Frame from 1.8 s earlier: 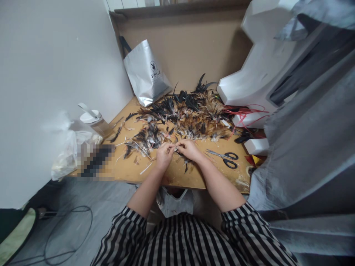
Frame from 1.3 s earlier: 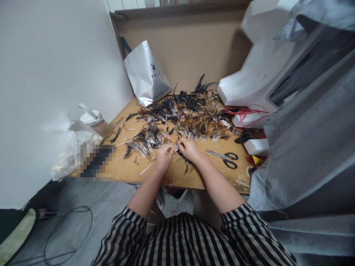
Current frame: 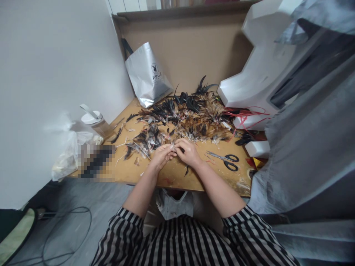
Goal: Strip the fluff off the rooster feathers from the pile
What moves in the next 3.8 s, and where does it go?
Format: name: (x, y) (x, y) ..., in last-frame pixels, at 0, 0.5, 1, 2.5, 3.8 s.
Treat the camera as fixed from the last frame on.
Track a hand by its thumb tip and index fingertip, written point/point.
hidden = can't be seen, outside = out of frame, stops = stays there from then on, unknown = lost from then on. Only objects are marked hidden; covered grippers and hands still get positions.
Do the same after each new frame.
brown feather bunch: (174, 146) (174, 141) (175, 141) (176, 141) (217, 133)
right hand: (177, 149)/(174, 149) (176, 146)/(177, 146) (176, 147)/(178, 148) (178, 145)/(181, 148) (216, 135)/(217, 137)

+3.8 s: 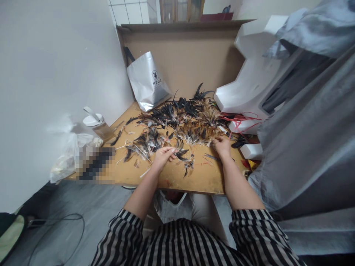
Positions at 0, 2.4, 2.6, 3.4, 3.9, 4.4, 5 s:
light tan feather bunch: hidden (163, 145) (163, 145) (169, 143) (169, 143) (168, 140) (168, 144)
left hand: (174, 150)/(176, 150) (162, 144)/(165, 145) (162, 143)/(164, 145) (168, 145)/(167, 145) (171, 148)/(168, 146) (164, 146)/(163, 143) (167, 146)/(166, 145)
right hand: (213, 139)/(214, 140) (170, 146)/(174, 150) (168, 149)/(173, 151) (171, 141)/(174, 142) (170, 142)/(172, 142) (175, 139)/(177, 138) (168, 145)/(171, 145)

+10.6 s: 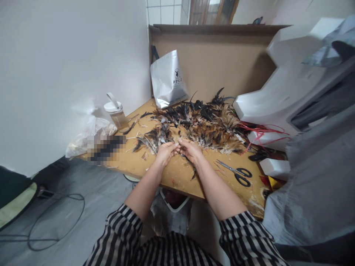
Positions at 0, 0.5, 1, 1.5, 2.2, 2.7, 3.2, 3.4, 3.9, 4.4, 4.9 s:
right hand: (179, 140)/(178, 143) (179, 139)/(177, 142) (177, 141)/(177, 142) (177, 141)/(177, 143) (184, 136)/(181, 140) (182, 138)/(180, 138) (181, 140)/(181, 141) (180, 141)/(181, 142) (179, 143)/(180, 144) (180, 142)/(183, 145) (182, 141)/(186, 145)

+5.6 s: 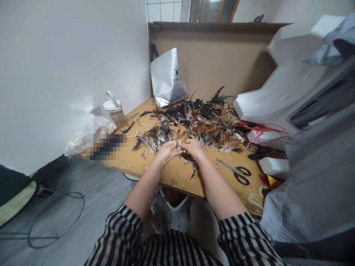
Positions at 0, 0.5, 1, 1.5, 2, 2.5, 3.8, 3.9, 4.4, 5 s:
light tan feather bunch: (180, 140) (181, 140) (182, 139) (180, 139) (176, 138) (174, 135) (174, 134) (169, 135) (167, 131) (173, 133)
curved dark feather: hidden hidden hidden hidden hidden hidden hidden (181, 141) (175, 148) (178, 158)
left hand: (178, 143)/(181, 143) (179, 143)/(182, 144) (181, 144)/(181, 143) (181, 146)/(182, 147) (180, 144)/(179, 146) (175, 140)/(175, 143) (176, 141)/(176, 142) (172, 139)/(173, 139) (171, 136)/(171, 135) (175, 138)/(175, 138)
right hand: (178, 143)/(183, 147) (178, 146)/(182, 149) (181, 141)/(186, 144) (179, 141)/(184, 145) (180, 139)/(180, 140) (176, 146)/(175, 144) (182, 138)/(181, 139) (183, 141)/(182, 141) (176, 149)/(178, 151) (182, 140)/(185, 141)

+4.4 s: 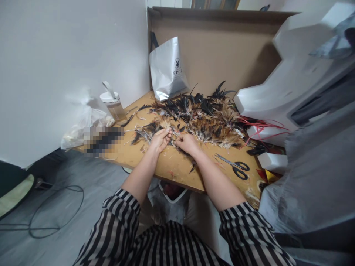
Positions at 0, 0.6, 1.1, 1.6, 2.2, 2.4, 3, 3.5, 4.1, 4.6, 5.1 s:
light tan feather bunch: (166, 126) (173, 128) (177, 127) (178, 128) stops
curved dark feather: (175, 142) (178, 153) stops
left hand: (171, 130)/(171, 130) (175, 132)/(175, 133) (179, 132)/(179, 133) (179, 134)/(180, 135) (181, 137)/(181, 139) (181, 137)/(181, 139) (182, 137)/(181, 139) (181, 136)/(181, 138) (181, 136)/(181, 138) (182, 137)/(181, 139) (183, 138)/(182, 139)
right hand: (175, 143)/(177, 145) (181, 135)/(184, 136) (182, 133)/(183, 133) (182, 132)/(185, 135) (181, 134)/(185, 137) (182, 133)/(186, 136) (181, 133)/(185, 137) (182, 132)/(187, 135) stops

